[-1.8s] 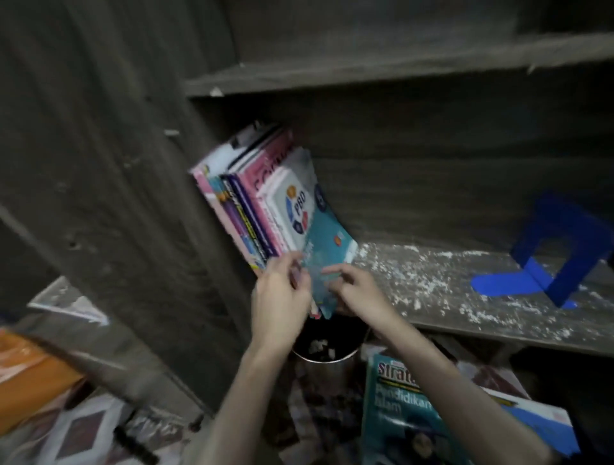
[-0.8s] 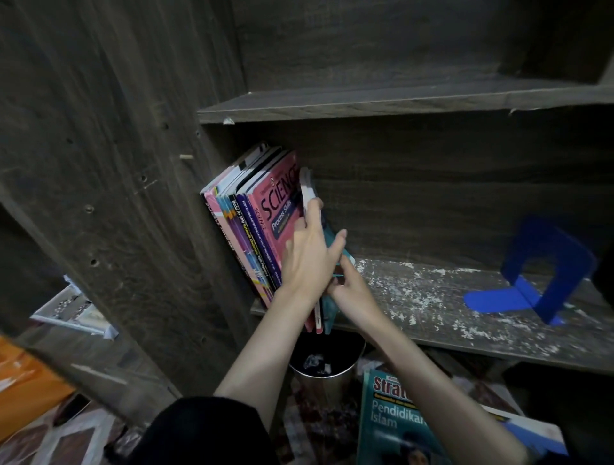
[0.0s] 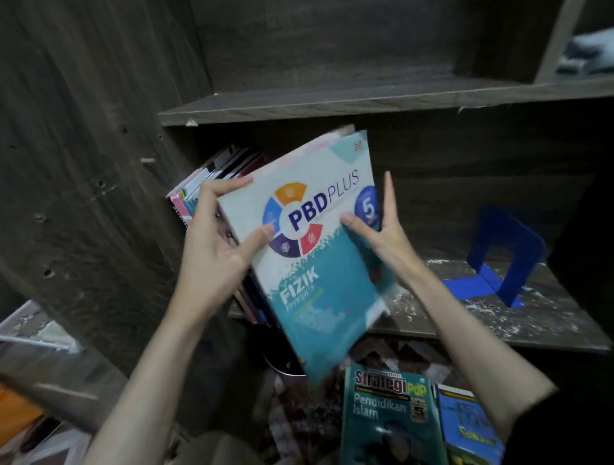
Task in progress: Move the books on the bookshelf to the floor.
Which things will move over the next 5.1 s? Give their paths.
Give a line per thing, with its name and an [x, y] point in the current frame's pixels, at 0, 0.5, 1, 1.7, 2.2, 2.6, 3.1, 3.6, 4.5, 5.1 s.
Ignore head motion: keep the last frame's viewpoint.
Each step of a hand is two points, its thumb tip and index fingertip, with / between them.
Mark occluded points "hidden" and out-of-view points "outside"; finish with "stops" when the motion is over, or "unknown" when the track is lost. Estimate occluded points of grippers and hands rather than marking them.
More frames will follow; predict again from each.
teal and white PBD Plus books: [312, 254] [418, 464] [413, 453] [397, 416] [373, 408] stops
pink Science book bundle: [248, 168] [248, 168] [248, 168] [248, 168] [248, 168] [251, 237] [248, 233] [268, 227] [284, 269] outside
left hand: [281, 229]/[249, 185] [346, 392]/[358, 380] [371, 431]/[367, 394] [359, 394]/[354, 368] [355, 363]/[356, 368] [241, 241]/[208, 194] [234, 220]/[211, 185] [263, 210]/[246, 177] [237, 253]/[187, 210] [381, 416]/[393, 396]
right hand: [342, 220]/[384, 171] [437, 429]/[411, 378] [434, 450]/[427, 404] [415, 412]/[426, 386] [352, 366]/[349, 363] [248, 279]/[268, 240] [240, 272]/[270, 232] [270, 275]/[294, 225] [318, 212]/[344, 140] [453, 414]/[447, 379]

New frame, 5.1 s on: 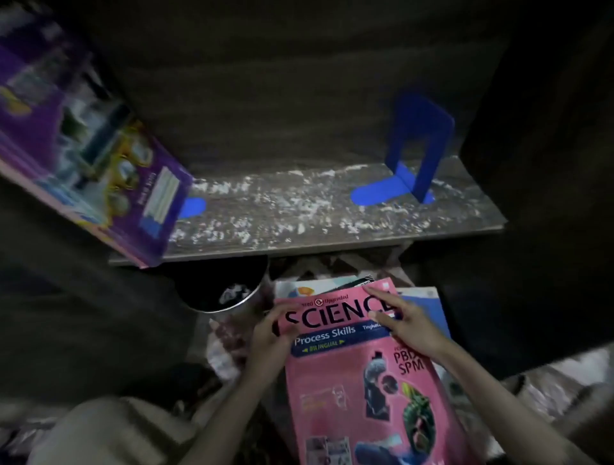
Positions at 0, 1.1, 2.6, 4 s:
pink Science book bundle: [363, 383] [406, 335] [419, 329] [419, 329]
purple notebook bundle: [86, 153] hidden [73, 143] [124, 150]
left hand: [298, 332]/[306, 312] [381, 303]/[375, 281] [7, 132]/outside [25, 98]/outside
right hand: [367, 314]/[361, 284] [421, 307]/[428, 284] [89, 209]/[78, 151] [175, 108]/[240, 40]

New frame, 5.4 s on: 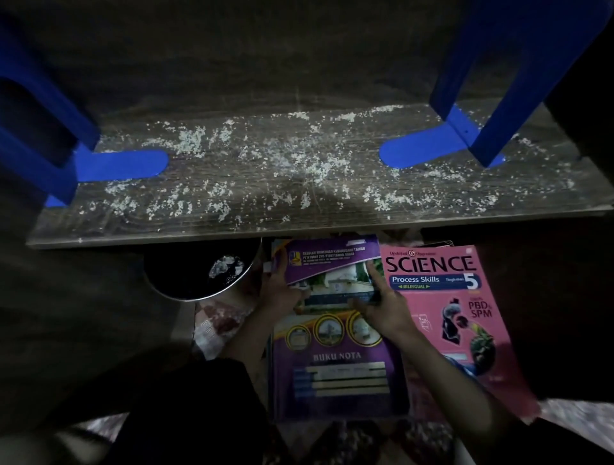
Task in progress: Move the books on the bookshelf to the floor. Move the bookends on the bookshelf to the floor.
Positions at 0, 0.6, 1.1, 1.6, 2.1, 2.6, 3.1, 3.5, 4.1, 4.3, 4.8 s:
blue metal bookend: [480, 96] [480, 96] [498, 87] [513, 36] [464, 42] [166, 366] [179, 400] [198, 380] [193, 403] stops
blue metal bookend: [58, 144] [58, 144] [58, 144] [58, 144] [58, 144] [58, 144] [58, 144] [58, 144] [58, 144] [58, 144] [31, 116]
left hand: [308, 294]/[279, 251] [349, 312]/[351, 293] [409, 190]/[424, 180] [377, 184]/[384, 182] [375, 119]/outside [118, 323]/[100, 328] [155, 387]/[150, 389] [184, 382]/[176, 372] [136, 294]/[136, 298] outside outside
right hand: [349, 300]/[369, 260] [368, 261]/[366, 260] [552, 51]/[611, 27] [563, 31]/outside [538, 6]/outside [191, 320]/[176, 307] [176, 275]/[180, 209] [194, 285]/[188, 219] [205, 290]/[188, 222] [210, 251]/[211, 188] [206, 266]/[236, 196]

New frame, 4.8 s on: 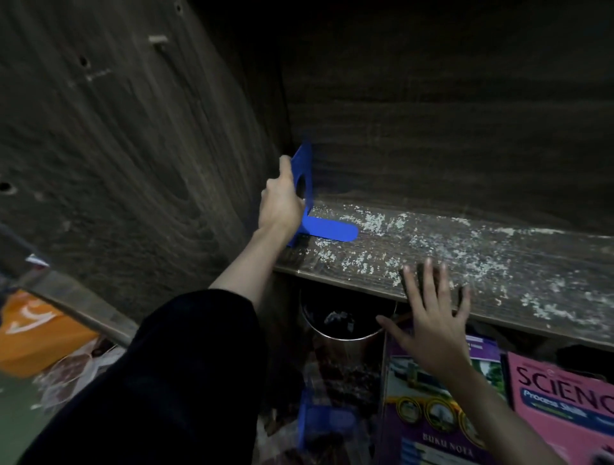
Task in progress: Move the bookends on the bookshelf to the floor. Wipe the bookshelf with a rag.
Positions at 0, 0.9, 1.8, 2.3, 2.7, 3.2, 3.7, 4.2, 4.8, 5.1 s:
blue metal bookend: [305, 197] [307, 337] outside outside outside stops
light blue rag: hidden hidden hidden hidden hidden hidden hidden hidden [511, 272] [491, 268]
left hand: [291, 194]/[291, 163] [288, 313]/[296, 288] [320, 427]/[330, 409] [321, 422]/[331, 404] [358, 412]/[367, 398] outside unknown
right hand: [380, 316]/[408, 271] [389, 309]/[397, 264] outside/[321, 464] outside [374, 420]/[365, 410] outside unknown

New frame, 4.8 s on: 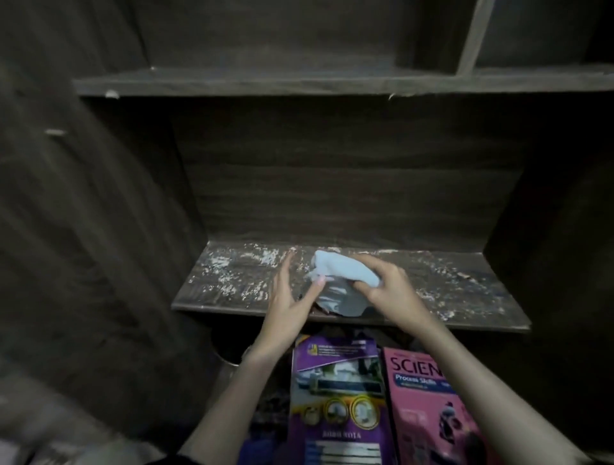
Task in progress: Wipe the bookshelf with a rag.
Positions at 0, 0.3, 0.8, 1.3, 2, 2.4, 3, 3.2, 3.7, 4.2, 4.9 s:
light blue rag: [341, 281] [336, 281] [337, 260] [313, 280] [324, 279] [310, 256] [326, 264] [304, 264] [242, 292] [256, 267] [230, 270]
round metal waste bin: [233, 343] [233, 343] [233, 343] [253, 342] [240, 348] [241, 351] [245, 351] [247, 350] [238, 348] [242, 344] [239, 341]
left hand: [326, 278]/[297, 247] [322, 288]/[323, 283] [279, 286]/[298, 298] [254, 358]/[214, 354] [222, 364]/[185, 348] [211, 372]/[177, 335] [216, 370]/[193, 328] [216, 371]/[191, 328] [215, 365]/[190, 326] [214, 365]/[189, 325] [211, 360]/[188, 321]
right hand: [353, 284]/[340, 261] [352, 267]/[343, 248] [336, 269]/[339, 244] [315, 293]/[316, 262] [326, 293]/[326, 266] [317, 274]/[318, 242] [327, 281]/[331, 256] [309, 281]/[308, 252] [260, 304]/[242, 276] [274, 280]/[260, 250] [242, 279]/[229, 257]

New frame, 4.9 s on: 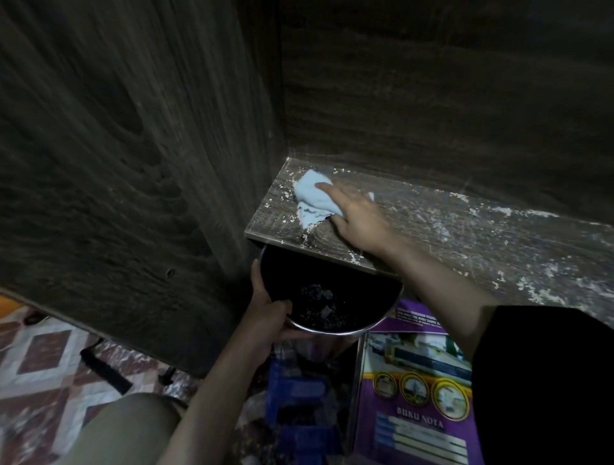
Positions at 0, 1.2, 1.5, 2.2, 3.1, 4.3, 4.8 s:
light blue rag: [317, 198] [286, 187] [282, 223] [321, 193] [331, 241] [580, 219] outside
round metal waste bin: [328, 295] [320, 289] [322, 288] [322, 287] [316, 286] [326, 294] [326, 293]
left hand: [290, 309]/[263, 254] [287, 302]/[257, 252] [289, 302]/[256, 250] [289, 304]/[254, 252] [283, 300]/[247, 251] [299, 306]/[283, 254] [301, 306]/[285, 254]
right hand: [333, 214]/[319, 182] [295, 200]/[283, 173] [289, 244]/[275, 212] [317, 201]/[326, 176] [336, 249]/[323, 230] [589, 216]/[592, 202] outside

